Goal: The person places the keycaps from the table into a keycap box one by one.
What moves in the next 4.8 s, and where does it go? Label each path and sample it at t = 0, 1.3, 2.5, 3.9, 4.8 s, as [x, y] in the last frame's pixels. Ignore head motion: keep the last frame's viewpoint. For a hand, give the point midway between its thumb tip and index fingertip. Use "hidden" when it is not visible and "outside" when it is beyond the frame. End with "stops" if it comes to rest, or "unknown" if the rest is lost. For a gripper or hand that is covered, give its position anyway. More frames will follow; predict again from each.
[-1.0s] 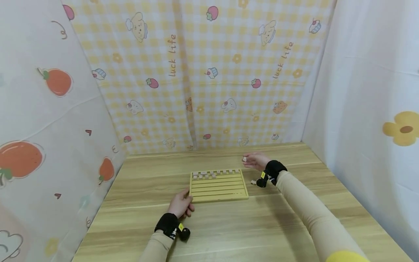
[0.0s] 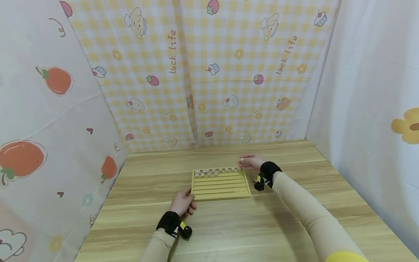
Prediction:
small cream keycap: [242, 159] [222, 173] stops
small cream keycap: [261, 179] [261, 179] hidden [253, 163] [232, 168]
right hand: [239, 160] [220, 175] [232, 171] [252, 163] [229, 170]

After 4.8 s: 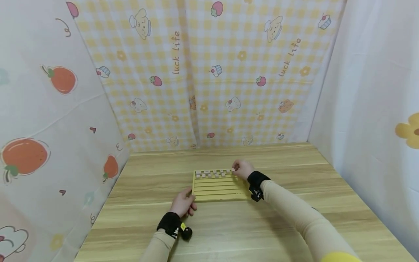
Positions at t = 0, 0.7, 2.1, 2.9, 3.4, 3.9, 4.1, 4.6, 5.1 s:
small cream keycap: [233, 170] [227, 176] [227, 178] [230, 173] stops
right hand: [230, 172] [225, 179] [225, 180] [227, 176] [228, 175] [228, 175] [228, 175] [244, 173] [253, 182]

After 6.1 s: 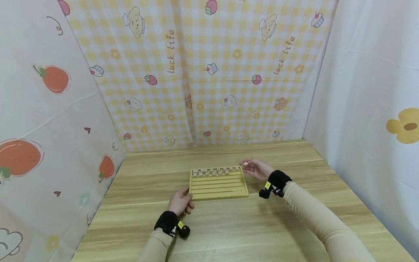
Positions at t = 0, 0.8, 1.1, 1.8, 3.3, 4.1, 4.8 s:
small cream keycap: [245, 164] [242, 167] [240, 167] [244, 161] [236, 170] stops
right hand: [244, 162] [240, 167] [238, 169] [244, 161] [233, 171] stops

